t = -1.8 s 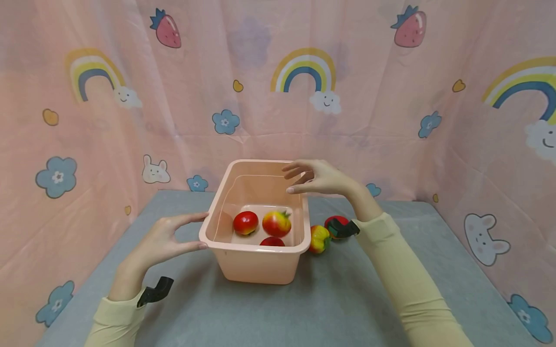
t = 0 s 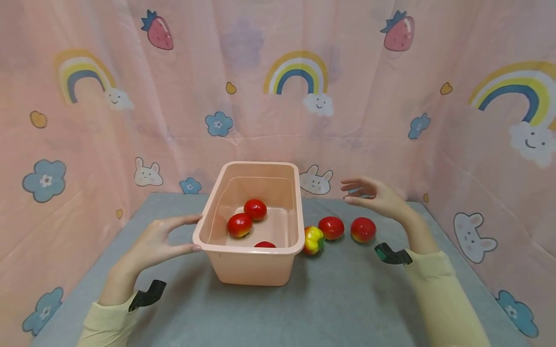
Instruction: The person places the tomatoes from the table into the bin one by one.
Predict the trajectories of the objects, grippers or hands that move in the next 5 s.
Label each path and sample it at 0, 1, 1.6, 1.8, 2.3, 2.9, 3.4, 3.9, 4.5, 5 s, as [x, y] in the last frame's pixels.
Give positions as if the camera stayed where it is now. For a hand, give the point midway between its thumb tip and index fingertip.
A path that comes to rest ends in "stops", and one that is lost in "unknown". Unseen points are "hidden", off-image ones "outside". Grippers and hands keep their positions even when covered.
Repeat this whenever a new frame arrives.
red toy tomato: [363, 229] [363, 229] [363, 229] [363, 229] [363, 229] [362, 230] [363, 231] [363, 230] [361, 225] [358, 218]
right hand: [350, 191] [376, 205] [381, 215] [380, 217] [376, 222] [373, 225] [373, 226] [373, 226] [373, 221] [370, 213]

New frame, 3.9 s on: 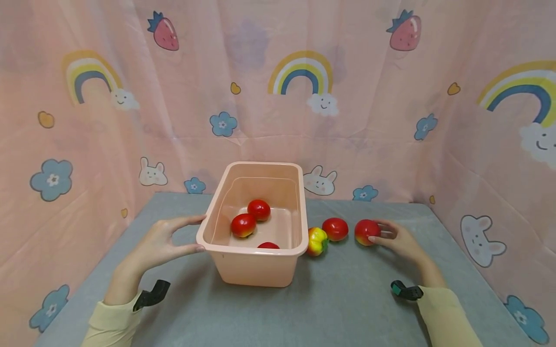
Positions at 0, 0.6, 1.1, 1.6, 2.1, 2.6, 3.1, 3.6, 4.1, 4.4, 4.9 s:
red toy tomato: [367, 232] [366, 227] [363, 220] [357, 212] [350, 205] [342, 195] [330, 187] [318, 183] [301, 181] [295, 182] [285, 184]
right hand: [378, 227] [378, 223] [374, 215] [369, 208] [363, 200] [354, 190] [343, 183] [330, 179] [315, 179] [308, 179] [297, 181]

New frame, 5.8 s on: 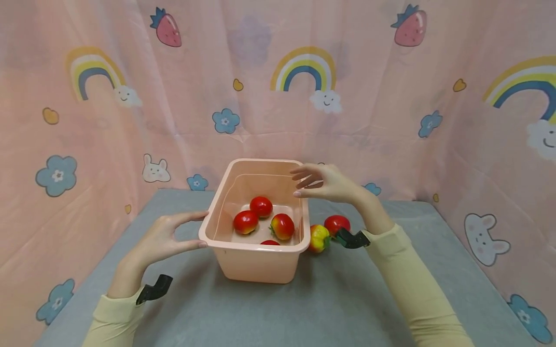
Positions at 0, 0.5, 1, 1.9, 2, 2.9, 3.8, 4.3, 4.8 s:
right hand: [301, 185] [314, 189] [322, 195] [327, 212] [327, 214] [327, 227] [322, 236] stops

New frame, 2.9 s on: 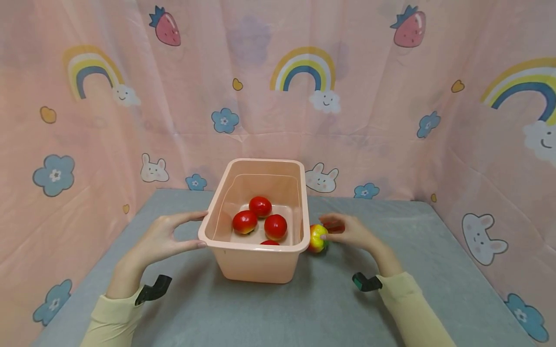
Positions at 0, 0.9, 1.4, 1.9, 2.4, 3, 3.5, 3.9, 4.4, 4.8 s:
red and yellow toy tomato: [318, 239] [319, 238] [319, 238] [319, 238] [319, 238] [319, 234] [321, 229] [325, 224] [326, 215] [328, 206]
right hand: [327, 227] [322, 236] [321, 236] [322, 237] [322, 237] [324, 233] [327, 229] [332, 222] [333, 214] [335, 206]

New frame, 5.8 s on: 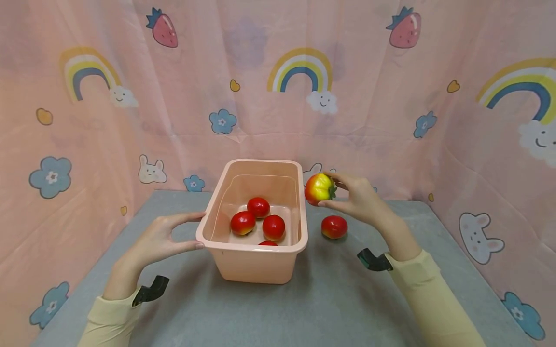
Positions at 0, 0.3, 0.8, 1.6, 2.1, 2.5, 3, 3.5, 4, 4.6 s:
red and yellow toy tomato: [320, 189] [316, 186] [305, 183] [284, 179] [276, 180] [269, 224] [245, 235] stops
right hand: [328, 190] [323, 187] [314, 183] [297, 179] [288, 179] [287, 179] [300, 181] [317, 185] [329, 192] [338, 204]

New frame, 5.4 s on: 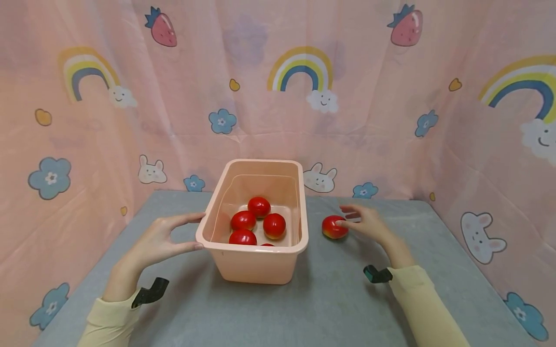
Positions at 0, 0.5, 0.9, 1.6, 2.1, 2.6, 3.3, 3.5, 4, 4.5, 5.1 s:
red toy tomato: [334, 227] [334, 227] [334, 226] [334, 228] [335, 227] [336, 226] [335, 219] [335, 217] [335, 209] [335, 198] [328, 185]
right hand: [345, 214] [344, 218] [343, 220] [343, 221] [343, 221] [344, 220] [344, 214] [344, 212] [344, 204] [344, 194] [339, 181]

